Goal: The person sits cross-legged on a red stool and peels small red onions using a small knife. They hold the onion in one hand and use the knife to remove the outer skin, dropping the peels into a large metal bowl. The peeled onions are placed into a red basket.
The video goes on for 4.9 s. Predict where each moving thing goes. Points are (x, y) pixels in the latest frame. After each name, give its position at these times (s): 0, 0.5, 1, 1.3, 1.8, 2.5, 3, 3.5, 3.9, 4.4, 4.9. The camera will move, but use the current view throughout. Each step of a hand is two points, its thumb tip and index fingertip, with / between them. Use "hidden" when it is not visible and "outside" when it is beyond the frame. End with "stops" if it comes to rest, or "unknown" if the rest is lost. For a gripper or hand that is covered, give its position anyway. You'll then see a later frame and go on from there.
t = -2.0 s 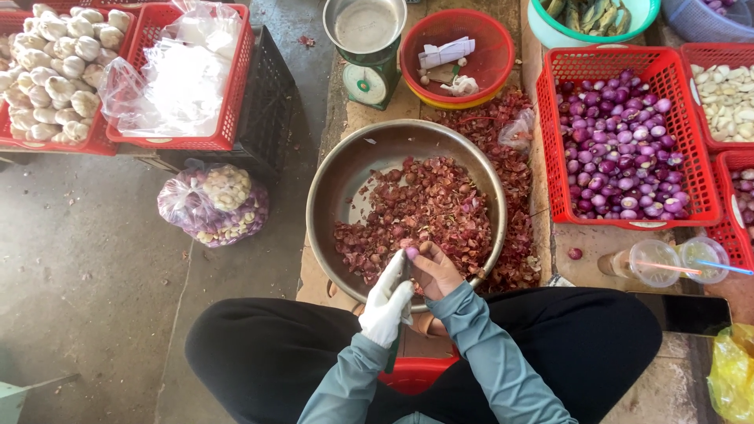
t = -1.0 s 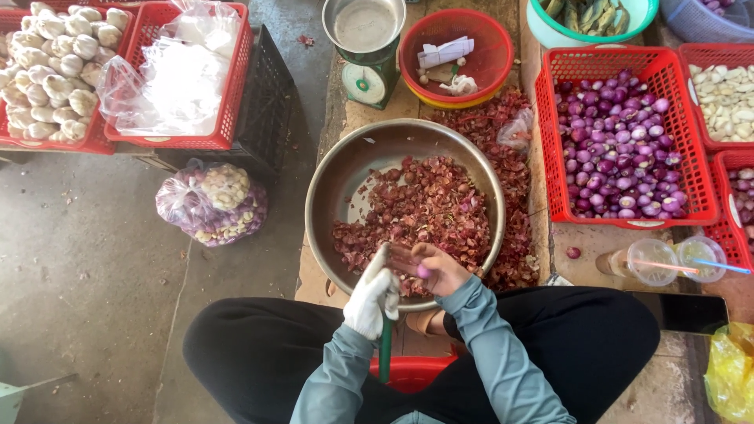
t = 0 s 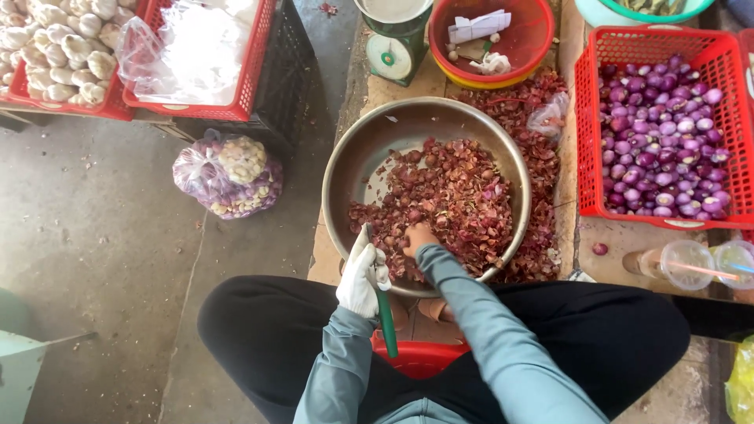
small knife with green handle: (379, 291) (404, 301) (406, 298) (406, 304) (397, 296) (410, 289) (417, 281) (396, 299) (406, 299) (401, 297) hidden
left hand: (375, 249)/(364, 226) (417, 269)/(419, 233) (424, 268)/(419, 239) (415, 260)/(418, 249) (407, 257)/(404, 239) (424, 267)/(419, 235) (432, 273)/(427, 238) (408, 264)/(396, 228) (420, 267)/(416, 244) (397, 250)/(396, 242) (424, 270)/(422, 239)
right hand: (405, 250)/(408, 242) (435, 246)/(429, 240) (428, 250)/(426, 245) (425, 251)/(423, 245) (429, 256)/(420, 244) (430, 247)/(423, 244) (431, 239)/(427, 233) (429, 245)/(422, 237) (420, 250)/(421, 240) (422, 252)/(418, 236) (427, 246)/(428, 233)

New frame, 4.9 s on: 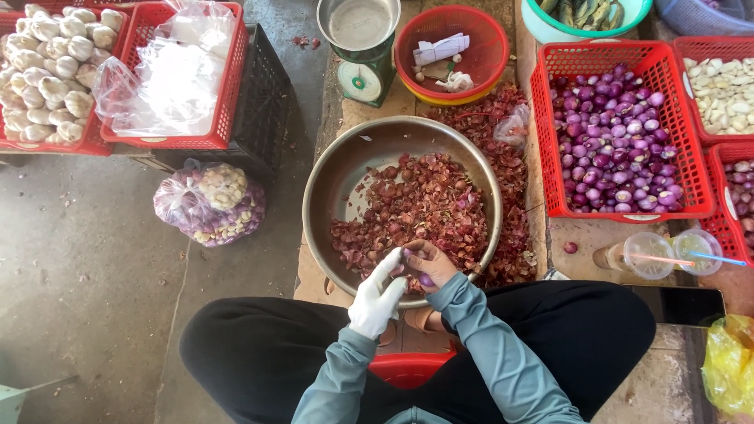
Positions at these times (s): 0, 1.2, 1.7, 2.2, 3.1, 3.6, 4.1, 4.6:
small knife with green handle: hidden (362, 300) (377, 303) (385, 310) (387, 305) (380, 305) (391, 306) (392, 301)
small red onion: (426, 280) hidden hidden (417, 257) (427, 281) stops
small red onion: (408, 253) hidden hidden hidden (419, 274) (418, 276) hidden hidden
small red onion: hidden hidden (394, 242) (396, 255) (402, 249) (397, 253) (407, 254) (410, 254)
left hand: (400, 279)/(397, 248) (363, 262)/(342, 238) (385, 268)/(367, 238) (389, 264)/(387, 253) (404, 280)/(394, 244) (392, 270)/(390, 258) (407, 287)/(396, 249) (405, 278)/(395, 249)
right hand: (406, 256)/(406, 244) (378, 246)/(378, 247) (400, 253)/(389, 236) (397, 268)/(395, 247) (409, 252)/(406, 247) (406, 256)/(399, 248) (407, 258)/(404, 244) (404, 260)/(409, 252)

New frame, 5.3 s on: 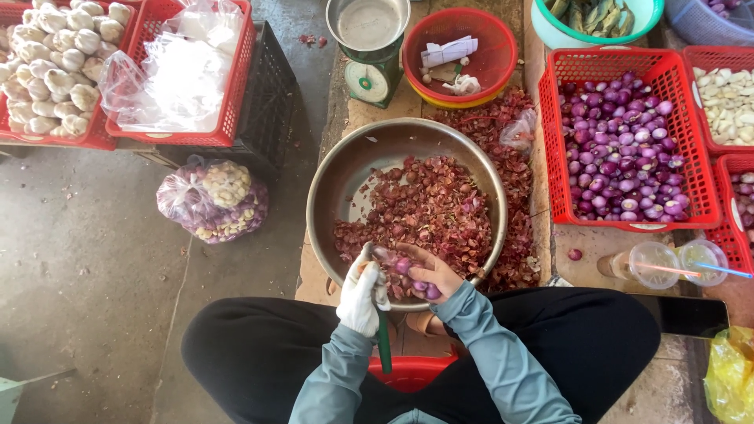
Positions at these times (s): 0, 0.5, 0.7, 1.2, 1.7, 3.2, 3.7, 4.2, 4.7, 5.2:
small knife with green handle: (381, 309) (370, 303) (375, 309) (373, 305) (372, 305) (387, 317) (397, 300) (382, 310) (394, 297) (394, 297)
small red onion: (432, 291) (436, 288) (457, 264) hidden hidden hidden hidden hidden hidden hidden
small red onion: (421, 284) (424, 279) (447, 255) hidden hidden hidden hidden hidden hidden hidden
small red onion: (404, 265) (407, 262) (442, 242) hidden hidden hidden hidden hidden hidden hidden
small red onion: hidden hidden hidden hidden (423, 238) (409, 250) (412, 251) (401, 263) (410, 252) (411, 253)
left hand: (376, 267)/(374, 246) (359, 260)/(343, 242) (367, 263)/(351, 244) (365, 261)/(353, 242) (372, 266)/(356, 241) (405, 281)/(392, 243) (410, 279)/(401, 246) (384, 266)/(378, 246) (408, 276)/(398, 245) (403, 273)/(393, 246)
right hand: (407, 271)/(399, 247) (418, 267)/(404, 251) (459, 235)/(452, 232) (466, 199)/(463, 198) (421, 245)/(421, 231) (414, 254)/(413, 242) (414, 255)/(413, 246) (409, 262)/(399, 246) (414, 257)/(416, 248) (408, 256)/(410, 249)

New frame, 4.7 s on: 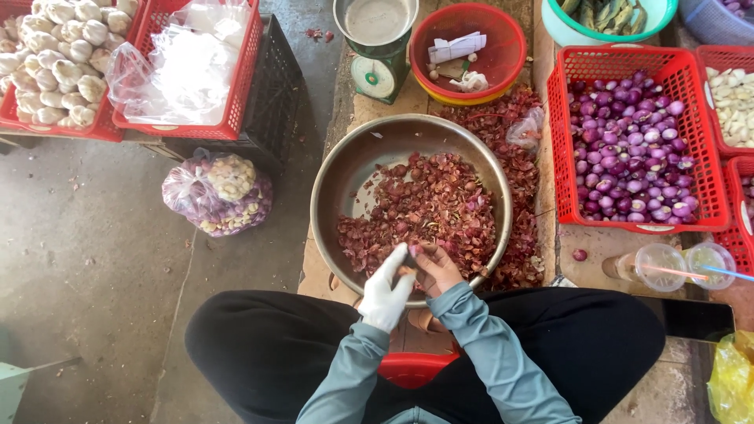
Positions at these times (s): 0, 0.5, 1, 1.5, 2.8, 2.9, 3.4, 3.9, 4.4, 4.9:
small knife with green handle: (398, 294) (397, 294) (386, 310) (389, 307) (388, 311) (384, 311) (387, 309) (391, 306) (386, 311) (393, 314)
left hand: (412, 274)/(402, 242) (407, 271)/(398, 244) (393, 271)/(380, 240) (402, 266)/(394, 251) (401, 269)/(395, 243) (393, 267)/(386, 243) (396, 263)/(388, 242) (404, 269)/(396, 240) (394, 264)/(386, 243) (412, 277)/(401, 244)
right hand: (418, 254)/(420, 246) (413, 254)/(414, 247) (414, 259)/(407, 240) (404, 267)/(406, 250) (417, 265)/(414, 243) (417, 261)/(413, 240) (417, 260)/(410, 241) (415, 262)/(412, 240) (415, 263)/(406, 246) (417, 255)/(423, 247)

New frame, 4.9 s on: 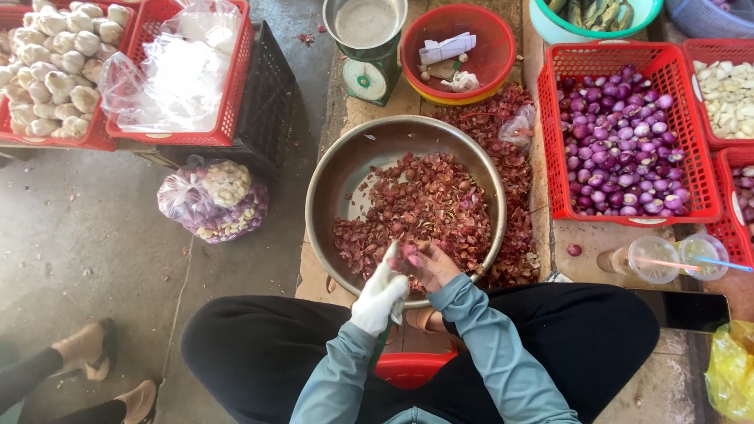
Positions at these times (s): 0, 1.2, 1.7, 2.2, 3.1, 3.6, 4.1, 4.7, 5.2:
small knife with green handle: (389, 313) (379, 310) (381, 314) (383, 310) (372, 289) (399, 295) (398, 292) (395, 306) (396, 299)
small red onion: (410, 252) (404, 259) (410, 257) (411, 256) hidden hidden hidden (428, 272) (428, 273)
left hand: (406, 277)/(394, 243) (387, 268)/(377, 242) (390, 274)/(387, 244) (386, 268)/(380, 243) (374, 267)/(365, 248) (411, 281)/(400, 248) (404, 269)/(396, 254) (407, 280)/(396, 244) (408, 274)/(401, 254)
right hand: (412, 254)/(417, 246) (409, 259)/(402, 244) (414, 259)/(408, 242) (418, 257)/(407, 242) (411, 239)/(409, 233) (409, 268)/(410, 248) (408, 271)/(404, 254) (417, 255)/(416, 241) (410, 260)/(413, 252)

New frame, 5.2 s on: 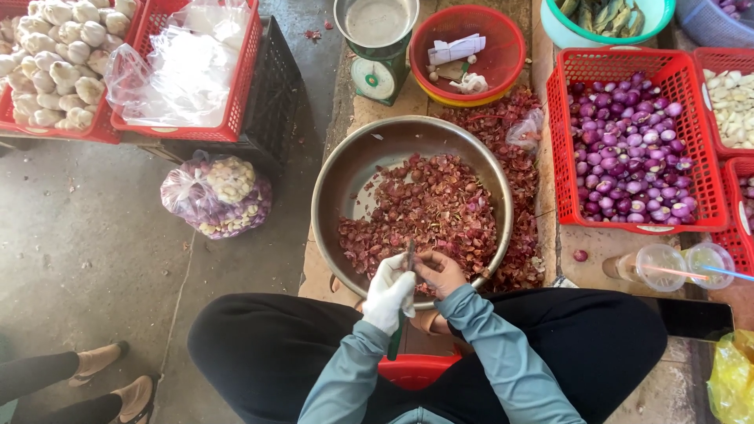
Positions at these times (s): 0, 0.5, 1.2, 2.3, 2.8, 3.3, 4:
small knife with green handle: (402, 302) (403, 300) (403, 305) (384, 298) (380, 297) (367, 297) (368, 287)
small red onion: (433, 276) (432, 276) (433, 279) (437, 275) (446, 254) hidden hidden
small red onion: (417, 260) (417, 253) (417, 251) (417, 264) (437, 246) hidden hidden
left hand: (414, 276)/(408, 256) (420, 283)/(411, 249) (419, 286)/(398, 243) (384, 263)/(372, 240) (376, 259)/(354, 245) (358, 260)/(345, 247) (376, 260)/(360, 234)
right hand: (415, 262)/(418, 254) (417, 258)/(414, 245) (422, 259)/(421, 238) (423, 265)/(411, 245) (436, 234)/(437, 233) (389, 222)/(382, 212) (375, 237)/(371, 227)

